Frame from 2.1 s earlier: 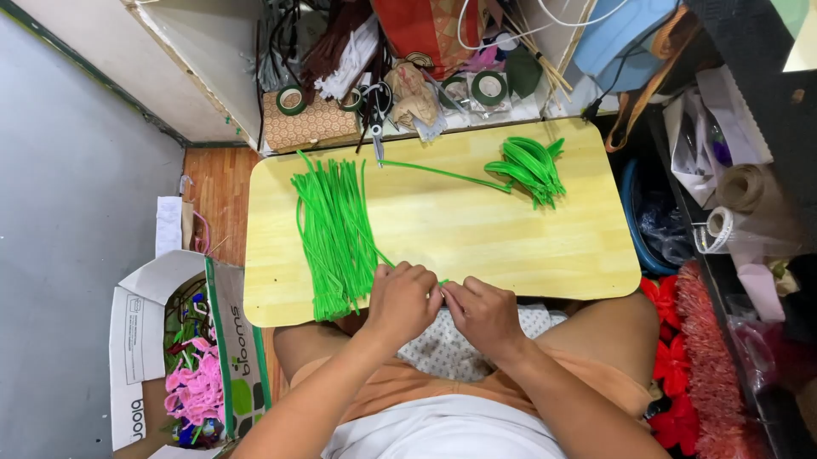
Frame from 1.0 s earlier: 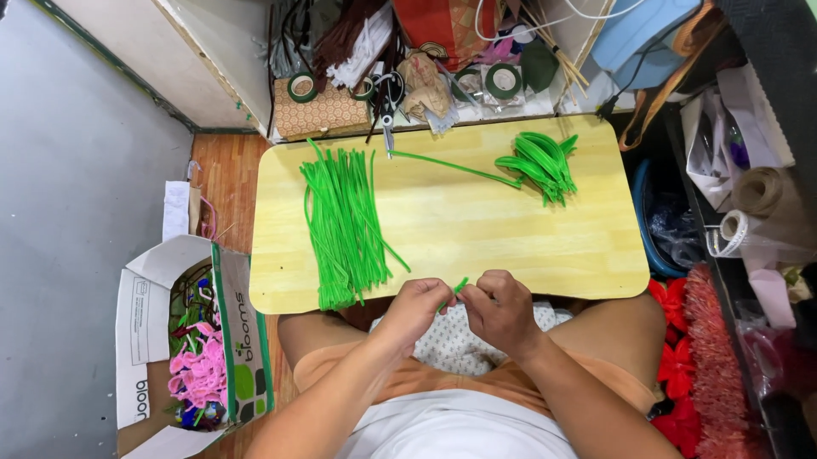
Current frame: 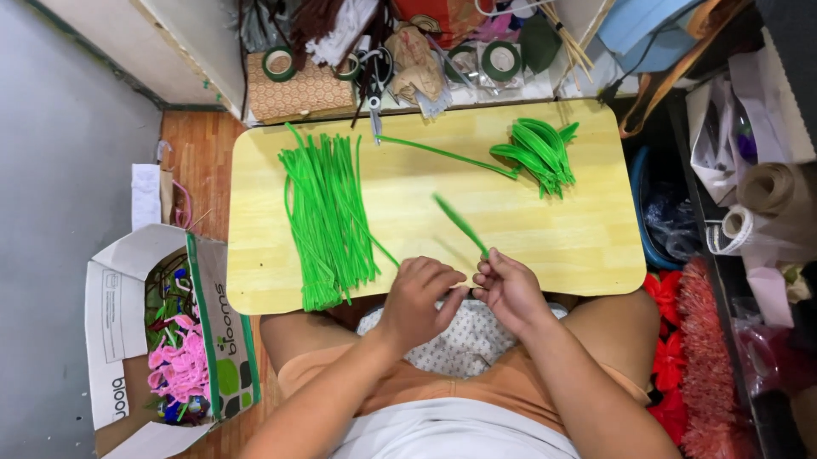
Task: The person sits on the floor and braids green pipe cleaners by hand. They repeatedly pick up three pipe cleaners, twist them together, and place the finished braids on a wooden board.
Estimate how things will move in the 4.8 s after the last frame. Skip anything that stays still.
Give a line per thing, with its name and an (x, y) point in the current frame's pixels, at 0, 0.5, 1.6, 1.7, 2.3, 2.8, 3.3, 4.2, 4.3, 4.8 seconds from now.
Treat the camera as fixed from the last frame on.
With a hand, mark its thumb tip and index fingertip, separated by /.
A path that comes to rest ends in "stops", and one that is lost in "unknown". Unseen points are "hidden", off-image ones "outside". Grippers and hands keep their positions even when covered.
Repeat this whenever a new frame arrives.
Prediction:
green pipe cleaner leaf: (462, 226) (439, 231) (552, 170) (561, 143) (544, 145) hidden hidden hidden hidden hidden
green pipe cleaner: (449, 154) (449, 154) (449, 154) (449, 154) (449, 154) (433, 172) (417, 310) (463, 292) (462, 292) (463, 284)
left hand: (463, 286)/(466, 277) (469, 261)/(473, 271) (376, 226)/(378, 220) (385, 231)/(389, 228) (406, 252)/(411, 251) (402, 265)/(406, 264) (344, 224)/(368, 224) (456, 258)/(473, 261) (457, 256)/(473, 262) (453, 250)/(469, 257)
right hand: (490, 251)/(480, 258) (472, 261)/(461, 272) (567, 203)/(557, 216) (581, 173)/(573, 188) (503, 189)/(510, 172) (466, 190)/(469, 186) (448, 334)/(430, 331) (465, 294)/(461, 297) (463, 294)/(459, 295) (467, 285)/(453, 282)

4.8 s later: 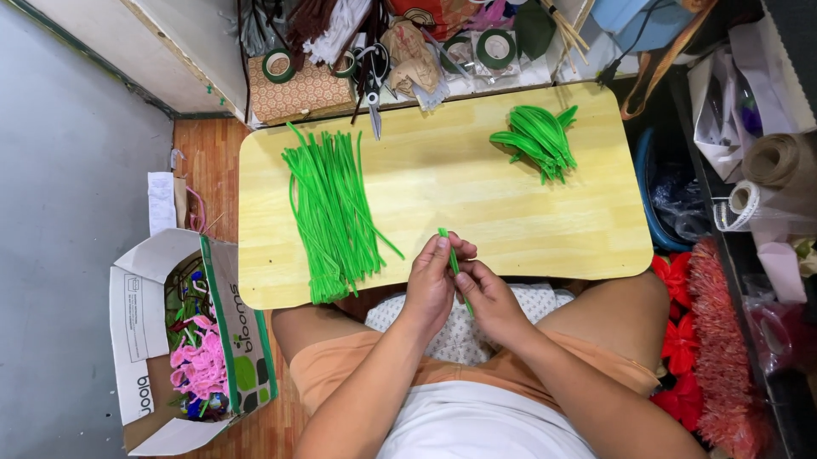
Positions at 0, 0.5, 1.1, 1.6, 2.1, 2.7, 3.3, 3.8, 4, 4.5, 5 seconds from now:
green pipe cleaner: (457, 272) (432, 254) (425, 253) (423, 252) (366, 249) (382, 264) (426, 267) (375, 244) (373, 277) (408, 277) (435, 261)
green pipe cleaner: (380, 236) (380, 236) (380, 236) (380, 236) (370, 223) (414, 246) (470, 352) (439, 275) (439, 257) (487, 244) (486, 311)
left hand: (444, 238)/(460, 244) (408, 231)/(420, 230) (386, 232)/(390, 222) (425, 255)/(427, 247) (369, 252)/(367, 248) (390, 259)/(389, 262) (423, 268)/(427, 263) (376, 246)/(388, 250) (350, 246)/(358, 252) (401, 252)/(409, 259) (436, 262)/(444, 271)
right hand: (461, 272)/(448, 270) (460, 277)/(448, 276) (461, 273)/(451, 269) (462, 248)/(455, 243) (392, 254)/(400, 249) (458, 252)/(457, 243) (443, 269)/(445, 267) (455, 299)/(452, 258) (494, 285)/(487, 265) (603, 227)/(575, 227) (496, 243)/(484, 242)

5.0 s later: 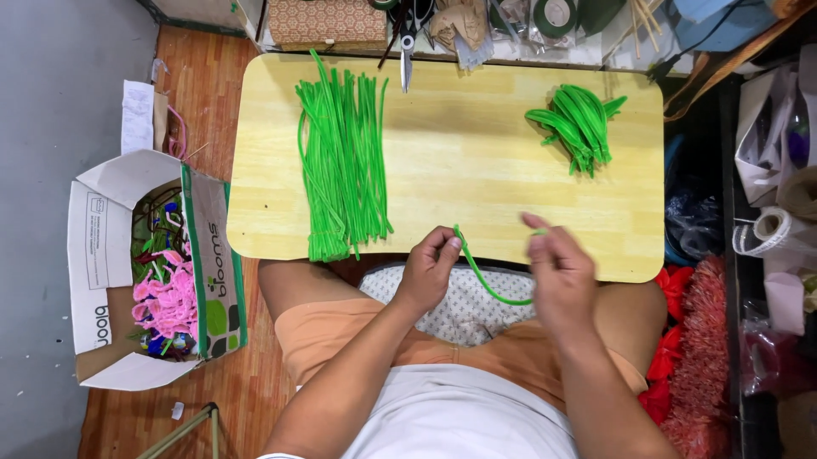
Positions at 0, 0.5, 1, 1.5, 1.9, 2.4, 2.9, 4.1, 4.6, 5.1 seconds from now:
green pipe cleaner: (458, 238) (471, 255) (524, 246) (528, 259) (537, 254) (433, 249) (406, 247) (463, 244) (545, 286) (467, 232)
green pipe cleaner: (508, 301) (476, 305) (527, 266) (535, 255) (545, 252) (495, 254) hidden (537, 296) (588, 341) (540, 245)
left hand: (457, 240)/(464, 251) (476, 249)/(483, 258) (484, 267)/(489, 275) (498, 277)/(504, 287) (503, 268)/(511, 271) (471, 255)/(470, 254) (467, 276)/(461, 279) (506, 284)/(492, 276) (535, 272)/(527, 287) (517, 251)/(505, 261)
right hand: (536, 232)/(521, 229) (473, 249)/(472, 232) (584, 212)/(573, 208) (610, 203)/(600, 201) (632, 199)/(620, 197) (484, 258)/(474, 247) (485, 281)/(500, 286) (495, 259)/(498, 271) (576, 297)/(560, 280) (514, 235)/(504, 243)

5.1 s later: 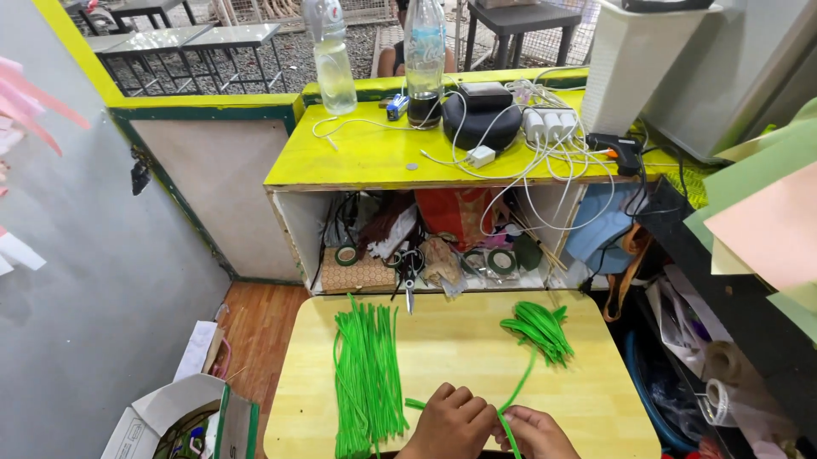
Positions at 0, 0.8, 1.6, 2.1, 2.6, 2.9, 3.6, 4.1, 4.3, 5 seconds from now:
green pipe cleaner: (460, 411) (485, 405) (474, 422) (475, 367) (531, 352) (515, 382) (457, 404) (458, 418) stops
green pipe cleaner: (507, 408) (481, 388) (478, 429) (468, 398) (532, 381) (523, 410) (455, 409) (455, 424) (458, 431) (464, 432)
right hand: (502, 416)/(496, 426) (493, 412)/(492, 409) (471, 411)/(468, 404) (487, 364)/(486, 368) (536, 354)/(531, 351) (517, 372)/(514, 378) (465, 410)/(459, 418) (467, 423)/(463, 434) (468, 428)/(466, 442) (477, 426)/(472, 442)

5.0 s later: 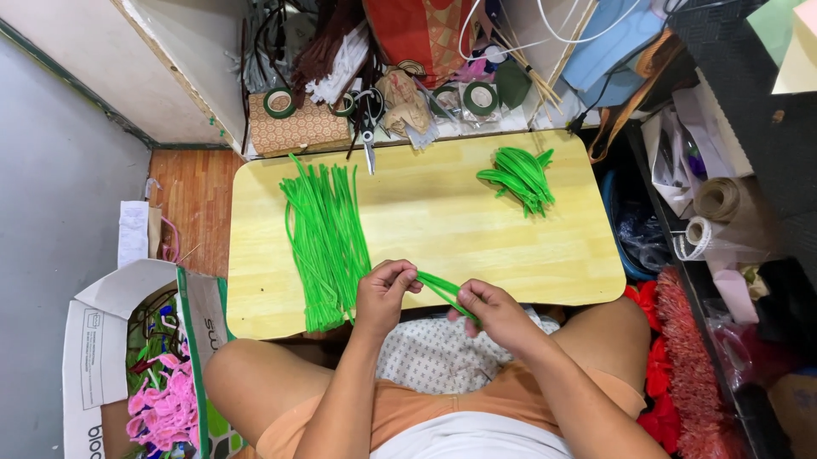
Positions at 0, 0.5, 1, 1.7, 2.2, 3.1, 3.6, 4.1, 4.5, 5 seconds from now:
green pipe cleaner: (440, 286) (431, 283) (449, 248) (436, 262) (448, 289) (446, 284) (458, 293) (425, 292) stops
green pipe cleaner: (443, 296) (431, 286) (449, 248) (436, 262) (448, 289) (453, 284) (465, 294) hidden hidden hidden
left hand: (411, 270)/(414, 267) (396, 266)/(393, 259) (469, 311)/(472, 270) (441, 301)/(465, 259) (447, 290)/(450, 284) (444, 283)/(446, 290) (455, 289)/(457, 297) (449, 298)/(446, 302) stops
right hand: (457, 289)/(452, 304) (467, 298)/(462, 313) (478, 272)/(473, 290) (477, 273)/(475, 270) (458, 291)/(456, 289) (450, 293)/(444, 290) (462, 291)/(455, 286) (460, 298)/(462, 301) (461, 299)/(455, 294) (456, 302)/(453, 307)

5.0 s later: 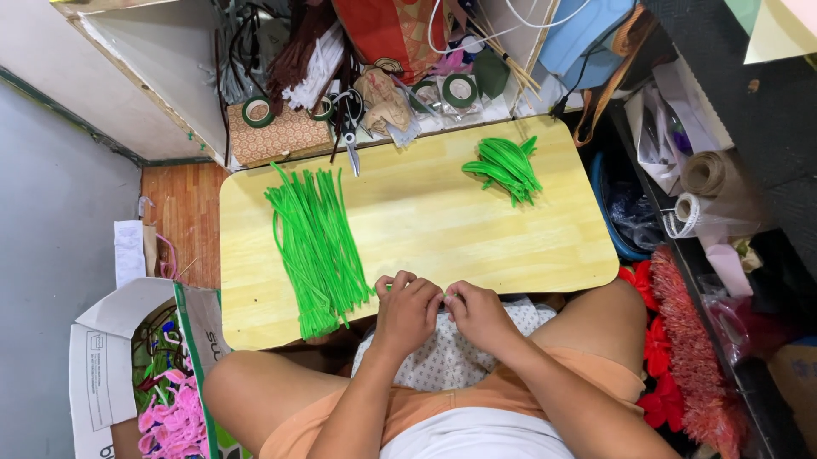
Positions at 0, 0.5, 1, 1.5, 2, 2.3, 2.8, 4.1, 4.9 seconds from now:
green pipe cleaner: (415, 291) (431, 298) (438, 283) (415, 261) (403, 273) (403, 280) (511, 163) hidden hidden
green pipe cleaner: hidden (435, 298) (441, 283) (415, 261) (403, 273) (403, 280) (511, 163) hidden hidden
few straight green pipe cleaners: hidden hidden hidden hidden hidden hidden hidden (346, 230) (362, 223)
left hand: (440, 293)/(439, 298) (432, 294)/(435, 309) (438, 287)/(439, 283) (442, 283)/(445, 272) (419, 274)/(417, 265) (396, 265)/(386, 255) (346, 255)/(338, 248) (318, 267)/(316, 258) (384, 279)/(377, 260)
right hand: (447, 297)/(445, 302) (442, 298)/(436, 293) (449, 282)/(447, 282) (437, 288)/(438, 284) (430, 306)/(434, 313) (430, 314)/(432, 319) (526, 181)/(532, 177) (356, 254)/(361, 249) (395, 251)/(389, 240)

